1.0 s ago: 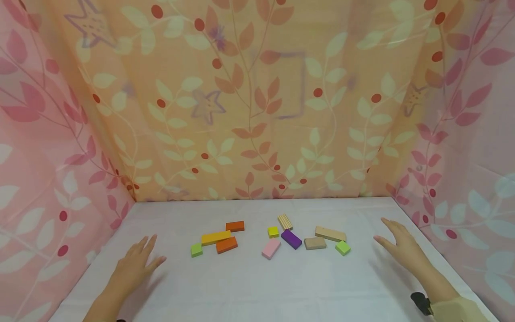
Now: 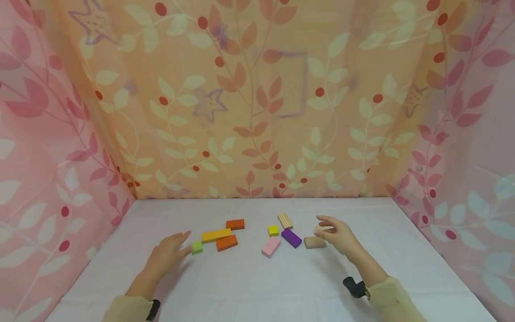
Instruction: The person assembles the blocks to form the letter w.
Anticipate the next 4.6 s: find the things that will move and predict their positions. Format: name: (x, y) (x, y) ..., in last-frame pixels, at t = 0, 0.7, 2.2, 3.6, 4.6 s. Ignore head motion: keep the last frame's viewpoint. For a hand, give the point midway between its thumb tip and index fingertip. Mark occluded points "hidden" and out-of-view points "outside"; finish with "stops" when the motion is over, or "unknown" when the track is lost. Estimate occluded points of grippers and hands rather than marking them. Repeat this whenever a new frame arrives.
orange rectangular block: (227, 242) (227, 242) (227, 243) (240, 239) (239, 239)
left hand: (189, 243) (197, 241) (206, 241) stops
right hand: (315, 226) (274, 229) (231, 244) (242, 247) (239, 240)

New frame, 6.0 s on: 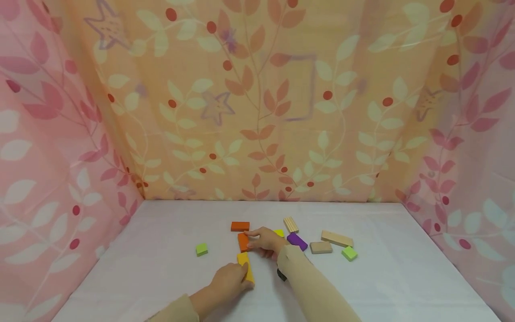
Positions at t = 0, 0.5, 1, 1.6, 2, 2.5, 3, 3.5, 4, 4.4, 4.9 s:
small green square block: (202, 250) (202, 250) (202, 250) (202, 250) (202, 250) (202, 250) (202, 250) (205, 248) (226, 236) (252, 238) (264, 259)
left hand: (249, 279) (255, 276) (254, 276) (253, 279) (251, 285) (243, 286) (223, 292) (222, 290) (228, 276) (240, 259) (248, 257)
right hand: (243, 242) (244, 241) (244, 242) (244, 242) (244, 242) (224, 245) (202, 249) (204, 252) (226, 240) (250, 243) (264, 264)

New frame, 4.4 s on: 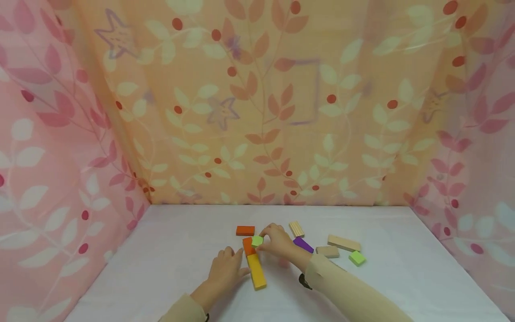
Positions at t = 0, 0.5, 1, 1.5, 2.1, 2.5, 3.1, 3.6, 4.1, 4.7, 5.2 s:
small green square block: (257, 241) (270, 263) (273, 290) stops
pink rectangular block: (286, 253) (286, 253) (286, 253) (286, 253) (286, 253) (286, 253) (286, 253) (285, 254) (284, 254) (285, 256) (284, 268)
right hand: (256, 247) (270, 268) (274, 294) (272, 293) (271, 293) (271, 293) (271, 282) (283, 252) (285, 255) (284, 256) (283, 268)

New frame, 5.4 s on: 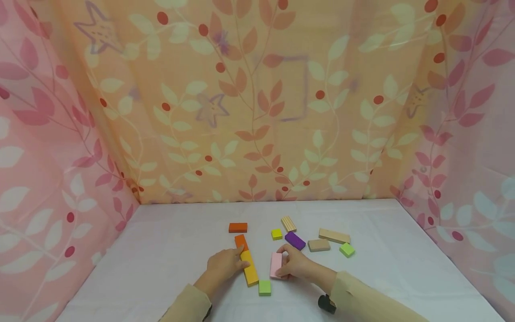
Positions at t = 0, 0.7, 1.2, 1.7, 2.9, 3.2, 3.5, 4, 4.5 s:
right hand: (275, 267) (275, 270) (275, 271) (275, 272) (258, 236) (250, 231) (245, 228) stops

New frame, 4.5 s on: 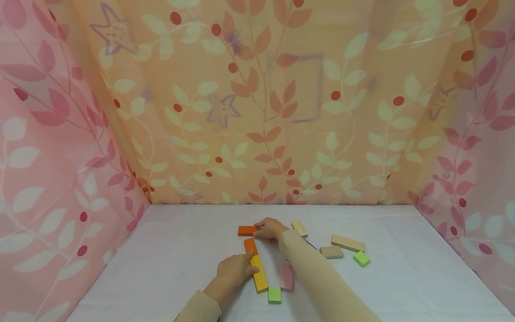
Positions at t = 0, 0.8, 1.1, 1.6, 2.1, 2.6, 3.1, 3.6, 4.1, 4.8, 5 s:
orange rectangular block: (247, 231) (258, 228) (265, 229) (283, 240) (284, 248) (289, 243) (289, 255) stops
left hand: (255, 264) (254, 264) (254, 265) (254, 264) (254, 264) (254, 264) (254, 264) (254, 264) (254, 264) (275, 264) (286, 265)
right hand: (252, 232) (261, 229) (271, 225) (285, 234) (285, 241) (288, 237) (289, 251) (290, 253) (290, 253) (295, 239) (295, 234)

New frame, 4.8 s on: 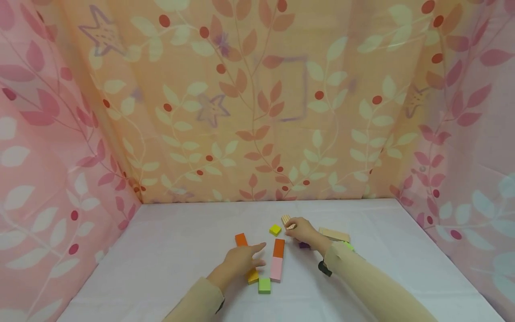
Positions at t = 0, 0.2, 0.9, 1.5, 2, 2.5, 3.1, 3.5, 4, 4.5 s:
small yellow square block: (275, 230) (275, 230) (275, 229) (284, 230) (289, 237) stops
purple rectangular block: (304, 245) (304, 245) (304, 245) (304, 245) (304, 245) (304, 245) (304, 245) (304, 245) (299, 235) (299, 236)
left hand: (265, 257) (275, 257) (279, 261) stops
right hand: (284, 233) (284, 228) (275, 232) (286, 234) (291, 239) (289, 241) (289, 240) (298, 233) (302, 237) (303, 236)

